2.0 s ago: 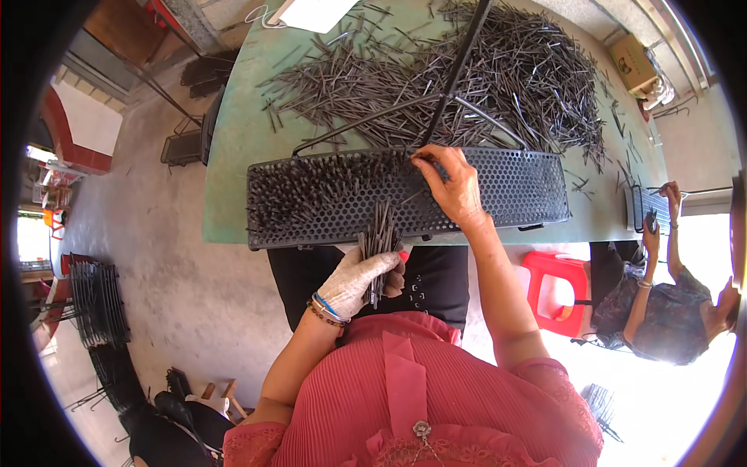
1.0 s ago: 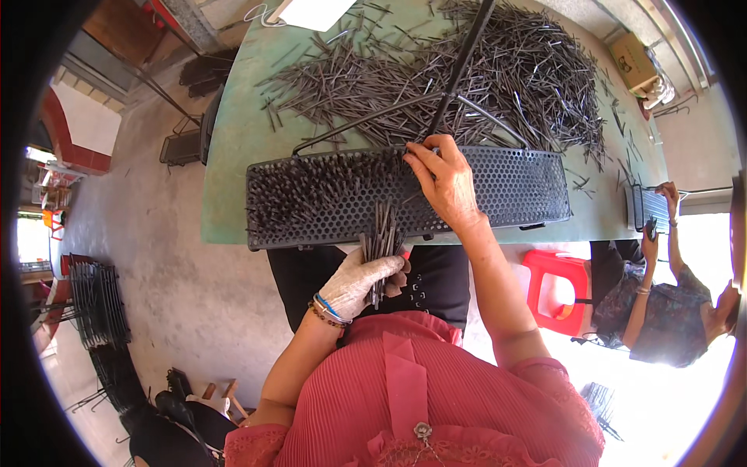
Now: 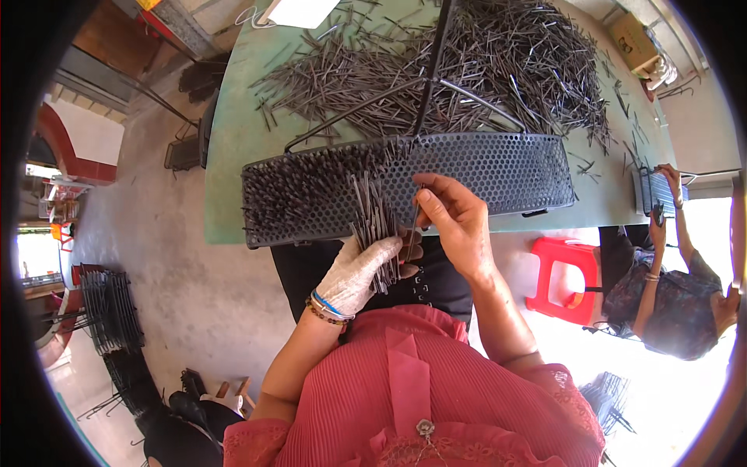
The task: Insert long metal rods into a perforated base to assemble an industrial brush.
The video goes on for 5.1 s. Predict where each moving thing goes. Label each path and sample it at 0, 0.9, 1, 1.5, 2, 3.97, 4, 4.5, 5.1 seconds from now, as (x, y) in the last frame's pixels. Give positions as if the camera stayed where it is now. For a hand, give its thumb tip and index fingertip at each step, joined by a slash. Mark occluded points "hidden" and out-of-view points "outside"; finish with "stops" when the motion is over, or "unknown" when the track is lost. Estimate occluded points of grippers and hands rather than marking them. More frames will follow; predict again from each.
bundle of thin dark metal rods: (376, 229) (382, 237) (386, 237) (384, 237) (390, 237) (408, 239) stops
thin dark metal rod: (416, 217) (435, 172) (425, 148) (397, 146) hidden hidden hidden hidden hidden
left hand: (393, 237)/(404, 230) (398, 248)/(404, 245) (401, 247)/(407, 247) (395, 244)/(401, 249) (406, 255)/(407, 250) (420, 253)/(422, 251) stops
right hand: (422, 195)/(418, 176) (436, 178)/(439, 156) (431, 157)/(438, 131) (405, 156)/(403, 141) (404, 197)/(403, 189) (443, 124)/(436, 116) (443, 125)/(436, 116) (443, 127)/(439, 115) (435, 134)/(433, 123)

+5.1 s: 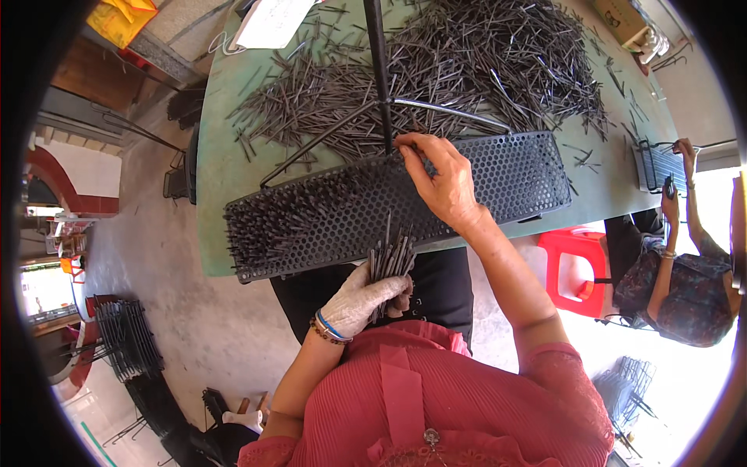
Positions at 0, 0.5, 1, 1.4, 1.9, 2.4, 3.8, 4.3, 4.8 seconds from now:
thin dark metal rod: hidden hidden hidden hidden hidden hidden hidden (405, 225) (443, 149)
left hand: (402, 279)/(404, 276) (401, 279)/(406, 272) (402, 277)/(407, 273) (399, 277)/(406, 273) (401, 273)/(408, 274) (412, 284)/(412, 276) (400, 267)/(411, 262) stops
right hand: (407, 151)/(403, 140) (399, 157)/(391, 146) (396, 157)/(391, 147) (390, 155)/(388, 146) (400, 154)/(403, 144) (397, 218)/(392, 219) (400, 218)/(402, 211) (408, 215)/(407, 215) (451, 142)/(441, 137)

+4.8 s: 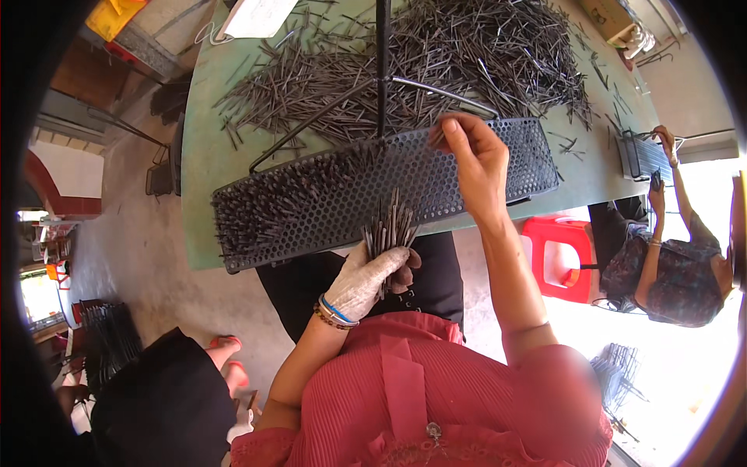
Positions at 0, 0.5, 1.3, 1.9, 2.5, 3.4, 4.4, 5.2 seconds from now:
bundle of thin dark metal rods: (389, 237) (393, 244) (388, 241) (385, 241) (386, 243) (377, 238) (380, 242) (372, 242)
thin dark metal rod: (438, 132) (401, 124) (409, 130) (401, 134) hidden hidden hidden hidden
thin dark metal rod: hidden hidden hidden hidden hidden (411, 203) (400, 136) hidden
left hand: (402, 249)/(407, 244) (406, 255)/(411, 254) (401, 251)/(410, 248) (398, 249)/(407, 250) (400, 252)/(409, 248) (389, 241)/(399, 237) (389, 248)/(402, 247) (385, 247)/(397, 246)
right hand: (446, 125)/(435, 121) (402, 121)/(401, 108) (426, 116)/(421, 107) (406, 129)/(404, 118) (404, 133)/(403, 122) (419, 182)/(411, 175) (407, 128)/(407, 113) (402, 173)/(397, 161)

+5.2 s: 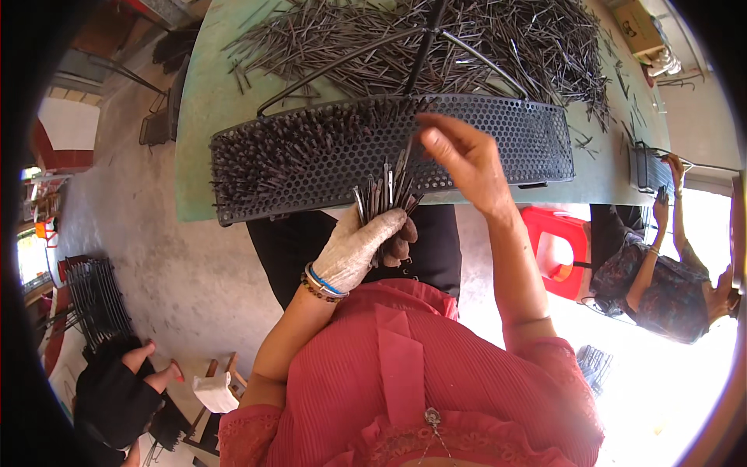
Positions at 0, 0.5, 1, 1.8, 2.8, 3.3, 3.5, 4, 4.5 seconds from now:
right hand: (425, 134)/(419, 123) (428, 96)/(438, 73) (420, 106)/(424, 91) (398, 188)/(399, 184) (417, 97)/(420, 86) (401, 109)/(403, 96) (399, 112)/(402, 99) (399, 112)/(403, 96) (396, 117)/(399, 101)

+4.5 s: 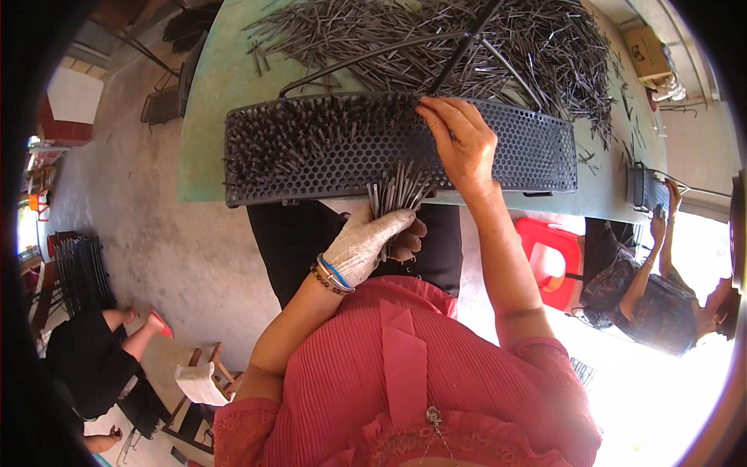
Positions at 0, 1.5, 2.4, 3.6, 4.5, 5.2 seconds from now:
bundle of thin dark metal rods: (394, 203) (387, 205) (382, 204) (358, 208) stops
left hand: (406, 211)/(415, 210) (400, 212)/(408, 211) (398, 215)/(407, 208) (372, 213)/(385, 208) (369, 209)/(380, 208) (367, 209)/(380, 208)
right hand: (421, 114)/(426, 99) (447, 99)/(444, 93) (416, 120)/(419, 106) (378, 113)/(381, 95) (372, 131)/(367, 114) (381, 116)/(373, 92)

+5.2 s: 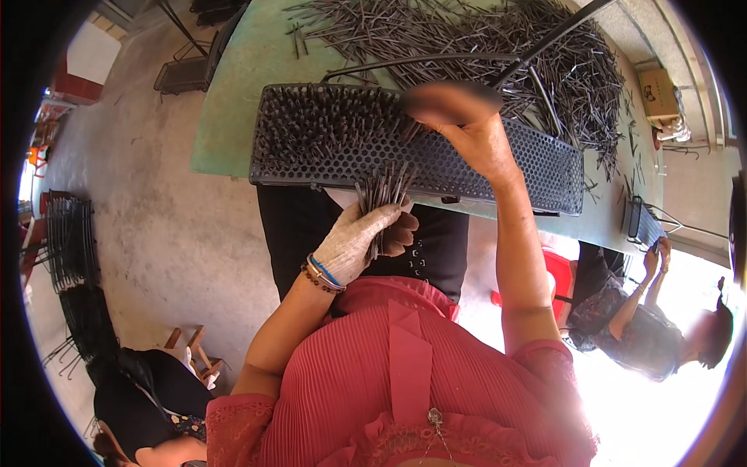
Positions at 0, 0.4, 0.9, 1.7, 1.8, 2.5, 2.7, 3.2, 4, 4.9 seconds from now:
right hand: (423, 118)/(419, 94) (403, 182)/(402, 152) (425, 118)/(431, 98) (415, 172)/(420, 159) (412, 180)/(413, 174) (431, 124)/(434, 117) (418, 131)/(424, 120) (427, 134)/(430, 121) (393, 120)/(396, 96) (397, 171)/(402, 164)

